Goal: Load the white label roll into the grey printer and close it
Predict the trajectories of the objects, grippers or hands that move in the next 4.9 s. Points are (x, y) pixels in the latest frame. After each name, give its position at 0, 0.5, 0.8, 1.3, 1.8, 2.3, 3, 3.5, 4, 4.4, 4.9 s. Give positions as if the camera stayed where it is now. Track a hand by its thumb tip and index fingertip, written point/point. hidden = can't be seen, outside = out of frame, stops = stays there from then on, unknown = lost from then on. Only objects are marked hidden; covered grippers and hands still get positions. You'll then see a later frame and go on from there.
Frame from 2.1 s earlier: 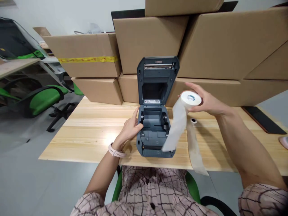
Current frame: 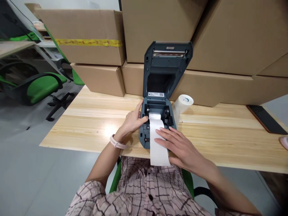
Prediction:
grey label printer: (158, 104) (158, 104) (158, 104) (158, 104) (160, 106) (159, 121) (160, 123) (158, 122) (165, 119) (161, 109) (160, 104)
left hand: (146, 117)/(143, 100) (150, 116)/(144, 100) (150, 116)/(143, 100) (147, 109)/(143, 100) (131, 99)/(132, 95) (150, 132)/(140, 114) (155, 160)/(157, 159) (154, 159)/(158, 164) (119, 127)/(122, 122) (153, 116)/(145, 100) (149, 117)/(140, 98)
right hand: (163, 155)/(153, 140) (167, 150)/(156, 141) (167, 150)/(156, 141) (190, 141)/(185, 112) (213, 49)/(179, 54) (168, 136)/(159, 128) (169, 134)/(159, 130) (162, 137)/(159, 133) (177, 159)/(176, 128) (186, 61)/(192, 29) (158, 113)/(154, 114)

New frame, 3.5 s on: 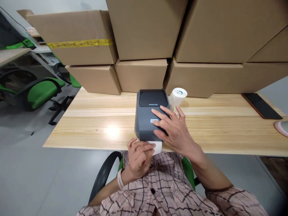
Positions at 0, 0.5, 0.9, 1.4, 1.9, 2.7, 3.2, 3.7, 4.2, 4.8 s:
grey label printer: (152, 115) (155, 111) (153, 102) (152, 98) stops
large white label roll: (178, 97) (178, 97) (178, 97) (178, 97) (178, 97) (178, 97) (175, 96) (153, 104) (150, 108) (152, 108)
small white paper roll with black core: (151, 112) (151, 112) (151, 112) (151, 112) (151, 115) (197, 109) stops
left hand: (150, 150)/(154, 153) (114, 121)/(116, 117) (147, 111)/(140, 96) (144, 112)/(135, 95) (142, 113)/(132, 94) (142, 112)/(134, 94) (142, 112)/(134, 94) (141, 113)/(135, 94) (141, 113)/(137, 95) (141, 112)/(140, 96)
right hand: (156, 128)/(153, 125) (167, 145)/(165, 117) (168, 54)/(172, 22) (153, 107)/(150, 109) (152, 119)/(141, 112) (199, 109)/(195, 96) (176, 101)/(172, 93) (150, 113)/(148, 102) (148, 117)/(144, 106) (149, 157)/(146, 132)

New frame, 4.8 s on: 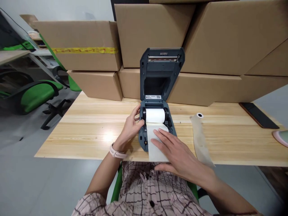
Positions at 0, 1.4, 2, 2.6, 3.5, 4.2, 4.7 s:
grey label printer: (157, 106) (157, 106) (159, 124) stops
left hand: (144, 120)/(142, 103) (141, 111)/(138, 102) (123, 109)/(123, 102) (169, 126)/(166, 105) (157, 155)/(158, 156) (143, 156)/(141, 142) (136, 145)/(135, 127)
right hand: (154, 169)/(150, 141) (199, 92)/(199, 65) (182, 135)/(161, 123) (157, 123)/(149, 118) (167, 136)/(158, 129) (165, 141)/(161, 130) (185, 146)/(178, 127)

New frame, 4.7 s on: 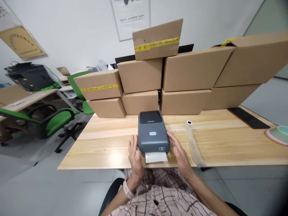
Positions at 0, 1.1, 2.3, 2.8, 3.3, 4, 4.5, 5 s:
grey label printer: (152, 132) (151, 119) (151, 119) (151, 119) (151, 119) (151, 119) (153, 121) (153, 132)
large white label roll: hidden (150, 127) (171, 117) stops
small white paper roll with black core: (189, 124) (189, 124) (189, 124) (172, 126) (150, 132) stops
left hand: (136, 149)/(136, 136) (142, 132)/(140, 119) (142, 132)/(142, 120) (142, 132)/(142, 120) (143, 132)/(142, 120) (147, 128)/(143, 120) (137, 120)/(140, 119) (144, 135)/(137, 125)
right hand: (173, 146)/(168, 133) (149, 134)/(142, 119) (185, 119)/(180, 107) (169, 129)/(163, 124) (151, 138)/(147, 135) (156, 152)/(148, 147) (165, 88)/(156, 84) (161, 136)/(156, 131)

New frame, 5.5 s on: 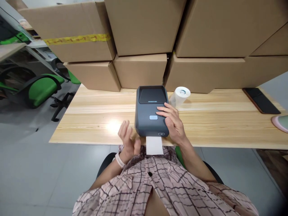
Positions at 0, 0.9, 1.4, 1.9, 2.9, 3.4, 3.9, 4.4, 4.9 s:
grey label printer: (152, 111) (152, 111) (152, 108) (151, 94) stops
large white label roll: (180, 96) (180, 96) (180, 96) (180, 96) (180, 96) (180, 95) (163, 92) (148, 104) (147, 108)
small white paper roll with black core: (151, 110) (151, 110) (151, 110) (151, 110) (197, 106) (190, 108) stops
left hand: (140, 138)/(133, 127) (136, 144)/(141, 134) (139, 112)/(136, 104) (145, 108)/(140, 92) (141, 109)/(133, 91) (140, 109)/(135, 92) (140, 110)/(136, 92) stops
right hand: (166, 118)/(156, 114) (151, 132)/(149, 119) (167, 100)/(168, 64) (152, 94)/(149, 95) (193, 110)/(194, 104) (184, 102)/(181, 88) (165, 107)/(159, 93) (148, 113)/(147, 102) (154, 136)/(146, 128)

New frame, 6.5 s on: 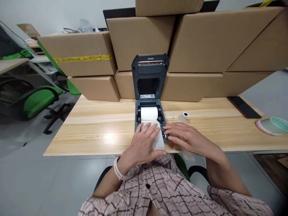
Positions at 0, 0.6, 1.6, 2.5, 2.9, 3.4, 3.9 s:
grey label printer: (150, 102) (150, 102) (151, 115) (151, 119) stops
left hand: (168, 156)/(161, 129) (166, 155)/(163, 129) (148, 159)/(150, 149) (146, 147)/(136, 132) (146, 147)/(150, 146) (139, 147)/(141, 137) (136, 137)/(133, 121)
right hand: (169, 139)/(163, 137) (171, 109)/(165, 103) (169, 104)/(155, 102) (159, 136)/(151, 123) (151, 139)/(149, 127) (160, 145)/(160, 119) (166, 143)/(166, 116)

